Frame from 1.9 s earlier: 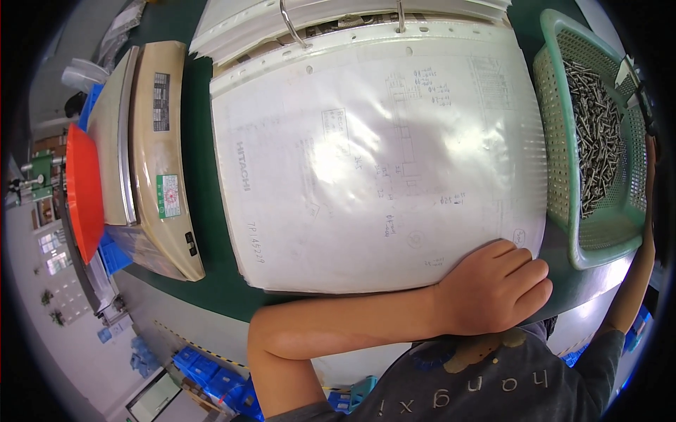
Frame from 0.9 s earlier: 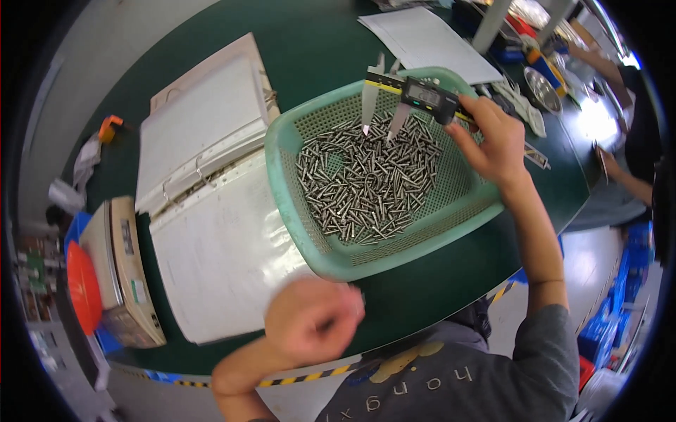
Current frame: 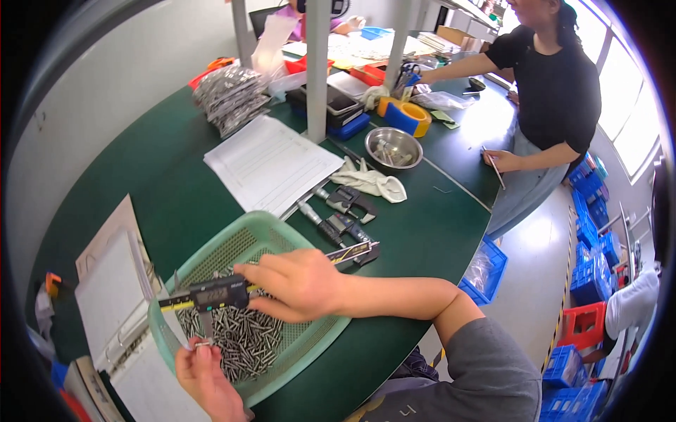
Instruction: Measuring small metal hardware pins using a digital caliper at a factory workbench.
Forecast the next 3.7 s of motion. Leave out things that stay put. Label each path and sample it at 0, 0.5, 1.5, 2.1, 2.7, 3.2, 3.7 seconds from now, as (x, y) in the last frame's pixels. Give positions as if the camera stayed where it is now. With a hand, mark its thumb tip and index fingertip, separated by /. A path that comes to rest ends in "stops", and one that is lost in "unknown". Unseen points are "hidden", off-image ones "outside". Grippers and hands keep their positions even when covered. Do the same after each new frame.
digital caliper: (227, 292) (224, 295) (247, 274) (250, 274) (243, 285) (247, 279) (248, 278)
small metal pin: (204, 344) (197, 348) (216, 338) stops
left hand: (197, 350)/(187, 337) (193, 350)/(188, 339) (216, 349)/(205, 339) stops
right hand: (255, 303)/(240, 267) (253, 305)/(238, 272) (267, 289)/(251, 261) (272, 288)/(268, 264) (270, 295)/(267, 272) (272, 291)/(261, 267) (271, 293)/(269, 269)

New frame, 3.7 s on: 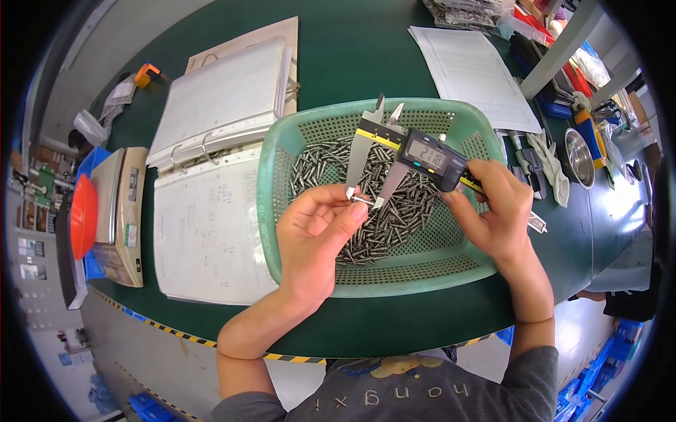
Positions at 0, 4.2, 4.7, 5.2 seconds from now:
digital caliper: (436, 161) hidden hidden (526, 164)
small metal pin: (362, 199) (201, 262) stops
left hand: (359, 213)/(352, 191) (207, 261)/(198, 256) stops

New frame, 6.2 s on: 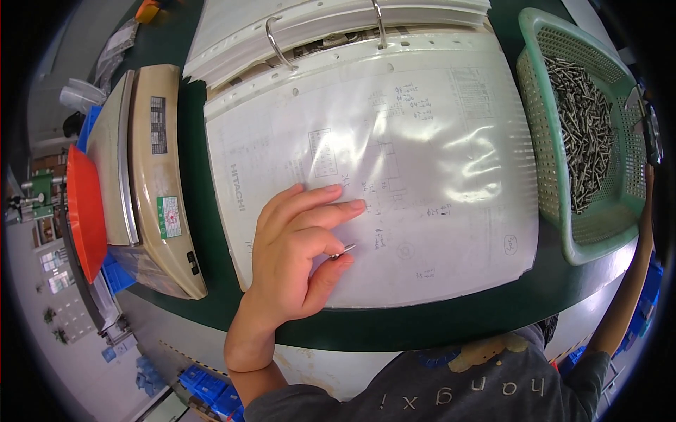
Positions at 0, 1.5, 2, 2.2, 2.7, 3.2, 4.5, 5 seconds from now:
digital caliper: hidden hidden hidden hidden hidden (643, 139) (630, 161) (639, 157)
small metal pin: (343, 251) (352, 255) (351, 257) (352, 256) (347, 254) (330, 254) (607, 227) (623, 229)
left hand: (349, 251)/(330, 247) (354, 256)/(341, 254) (354, 258)/(339, 257) (354, 257)/(340, 255) (352, 254)/(336, 249) (327, 257)/(318, 250) (604, 242)/(607, 215) (620, 243)/(621, 220)
right hand: (647, 163)/(648, 161) (647, 163)/(648, 160) (647, 162)/(647, 160) (647, 164)/(647, 160) (646, 164)/(647, 160) (640, 167)/(645, 155) (632, 192)/(646, 175) unknown

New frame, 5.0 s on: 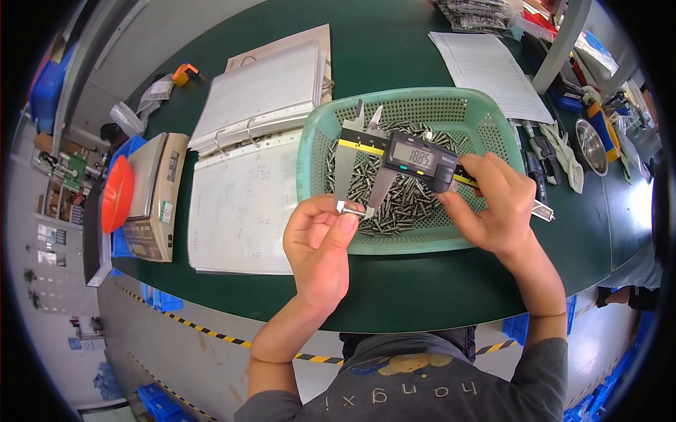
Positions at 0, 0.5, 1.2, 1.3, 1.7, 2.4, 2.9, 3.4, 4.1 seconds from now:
digital caliper: (424, 161) (422, 169) (484, 142) (483, 144) (495, 151) (494, 155) stops
small metal pin: (354, 212) (354, 214) (333, 249) (328, 259) (252, 269) (259, 261) stops
left hand: (350, 222)/(337, 203) (352, 223)/(339, 203) (340, 256)/(331, 248) (330, 263)/(322, 256) (260, 274)/(244, 271) (268, 270)/(251, 264) (271, 269)/(256, 258) (269, 269)/(255, 264) (269, 269)/(253, 269)
right hand: (445, 190)/(463, 164) (441, 195)/(464, 173) (496, 171)/(505, 149) (496, 172)/(505, 150) (505, 178)/(515, 155) (508, 181)/(516, 157) (509, 182)/(514, 158) unknown

